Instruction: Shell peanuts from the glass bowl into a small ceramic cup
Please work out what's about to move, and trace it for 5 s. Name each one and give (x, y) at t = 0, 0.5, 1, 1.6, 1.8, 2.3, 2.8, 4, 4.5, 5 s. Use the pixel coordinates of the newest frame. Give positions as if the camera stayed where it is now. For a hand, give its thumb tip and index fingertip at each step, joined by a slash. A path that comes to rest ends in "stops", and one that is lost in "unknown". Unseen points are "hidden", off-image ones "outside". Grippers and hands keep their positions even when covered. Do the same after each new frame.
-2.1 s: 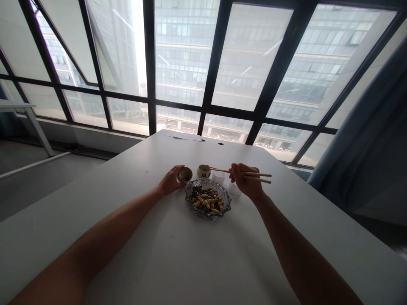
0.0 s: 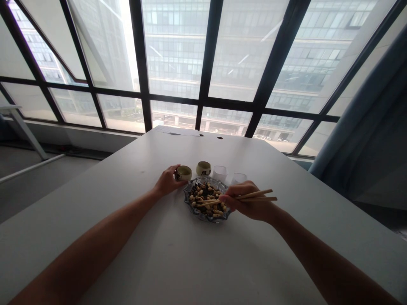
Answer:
pair of wooden chopsticks: (238, 199) (242, 188) (239, 190) (268, 172) (281, 167) (293, 166) (280, 170) stops
small translucent plastic cup: (240, 179) (240, 179) (240, 179) (240, 179) (240, 179) (257, 179) (253, 180) (240, 183) stops
left hand: (186, 181)/(182, 165) (187, 180)/(182, 165) (186, 180)/(181, 165) (192, 167)/(185, 156) (227, 176)/(223, 162) (237, 184)/(247, 166) (238, 186)/(244, 165) (221, 181)/(230, 164) (225, 178)/(228, 162) (206, 174)/(210, 159)
right hand: (219, 198)/(227, 210) (227, 182)/(234, 194) (223, 188)/(233, 198) (251, 165)/(256, 177) (266, 157)/(268, 172) (273, 157)/(280, 171) (265, 164)/(270, 175) (269, 157)/(274, 171) (271, 157)/(275, 171) (271, 158)/(268, 171)

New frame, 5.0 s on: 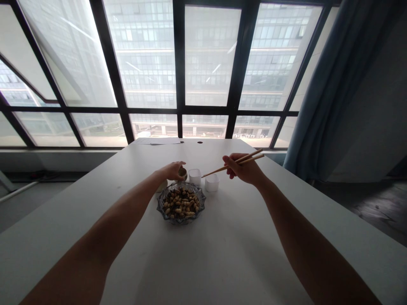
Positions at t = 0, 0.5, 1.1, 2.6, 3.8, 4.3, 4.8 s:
pair of wooden chopsticks: (233, 165) (218, 176) (204, 185) (205, 180) (247, 161) (243, 163) (234, 165)
small green ceramic cup: (162, 186) (162, 186) (162, 186) (153, 183) (156, 181) stops
left hand: (183, 179)/(186, 164) (185, 180)/(187, 165) (162, 178)/(158, 168) (162, 188)/(158, 174) (209, 182)/(217, 164) (214, 184)/(217, 168) (186, 172)/(187, 164)
right hand: (221, 157)/(225, 168) (205, 169)/(211, 180) (189, 186)/(199, 192) (193, 173)/(200, 184) (234, 153)/(238, 164) (230, 157)/(236, 167) (222, 158)/(227, 170)

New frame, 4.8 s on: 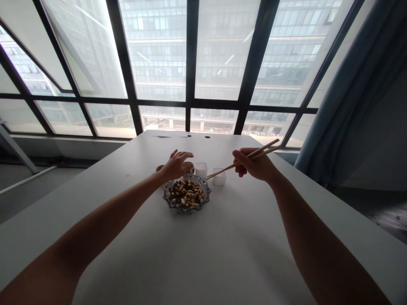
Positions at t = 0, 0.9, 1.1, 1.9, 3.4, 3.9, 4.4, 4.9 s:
pair of wooden chopsticks: (244, 160) (222, 175) (222, 175) (227, 165) (203, 167) (203, 168) (202, 175) (208, 167)
left hand: (193, 165)/(194, 158) (170, 177)/(162, 164) (170, 178)/(162, 165) (170, 180)/(164, 167) (170, 181)/(166, 166) (171, 181)/(166, 165) (171, 178)/(165, 165) (171, 177)/(164, 167)
right hand: (232, 151)/(235, 165) (209, 175)/(218, 183) (209, 174)/(217, 184) (222, 154)/(225, 163) (196, 157)/(198, 167) (195, 158)/(199, 169) (190, 170)/(196, 180) (201, 157)/(205, 169)

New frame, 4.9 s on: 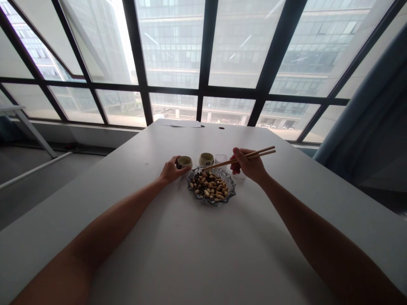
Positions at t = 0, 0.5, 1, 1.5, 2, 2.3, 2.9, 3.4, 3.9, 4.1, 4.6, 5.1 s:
pair of wooden chopsticks: (238, 159) (261, 149) (267, 146) (256, 150) (239, 159) (235, 163) (244, 158) (245, 157) (243, 153) (222, 158) (245, 167) (237, 162)
left hand: (190, 168)/(182, 157) (205, 160)/(200, 145) (208, 164)/(211, 152) (208, 163)/(210, 150) (210, 164)/(210, 152) (209, 164)/(210, 153) (206, 161)/(202, 151) (190, 168)/(181, 156) stops
right hand: (233, 148)/(232, 161) (258, 134)/(251, 148) (266, 131)/(258, 146) (257, 137)/(248, 149) (232, 152)/(231, 160) (226, 159)/(226, 165) (239, 144)/(236, 159) (240, 145)/(237, 158) (240, 140)/(235, 153) (215, 150)/(213, 160) (233, 156)/(237, 171) (229, 154)/(230, 165)

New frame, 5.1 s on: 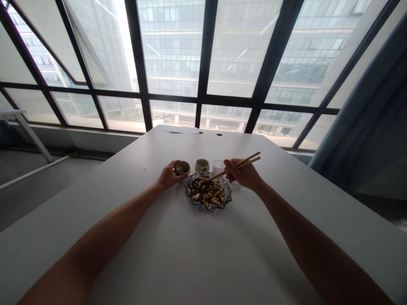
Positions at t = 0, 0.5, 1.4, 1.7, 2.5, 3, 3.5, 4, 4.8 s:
pair of wooden chopsticks: (232, 169) (234, 171) (233, 172) (233, 171) (235, 169) (265, 158) (272, 154) (263, 156) (245, 167)
small translucent plastic cup: (218, 168) (218, 168) (218, 168) (218, 168) (218, 168) (220, 165) (225, 162) (227, 163) (220, 166)
left hand: (187, 175)/(181, 161) (187, 174)/(180, 161) (185, 172)/(179, 162) (184, 167)/(177, 159) (209, 168)/(207, 157) (220, 170)/(218, 156) (219, 169)/(228, 153) (223, 170)/(226, 154) (188, 163)/(185, 155)
right hand: (224, 160)/(226, 172) (223, 166)/(226, 177) (221, 172)/(228, 179) (220, 172)/(228, 179) (224, 167)/(228, 174) (257, 152)/(254, 162) (264, 146)/(258, 156) (255, 148)/(252, 158) (231, 166)/(235, 174)

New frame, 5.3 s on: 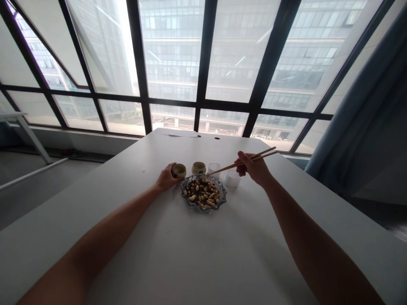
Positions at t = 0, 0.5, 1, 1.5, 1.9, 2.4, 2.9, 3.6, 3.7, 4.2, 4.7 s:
pair of wooden chopsticks: (242, 163) (240, 159) (214, 174) (221, 173) (217, 175) (217, 177) (219, 176) (218, 174) (219, 174) (218, 175) (216, 178)
right hand: (237, 152)/(236, 163) (238, 147)/(233, 159) (210, 167)/(207, 174) (213, 165)/(213, 176) (209, 170)/(211, 180) (208, 172)/(212, 183) (209, 171)/(211, 182) (211, 168)/(213, 177) (211, 168)/(213, 177) (210, 170)/(210, 178) (206, 176)/(210, 185)

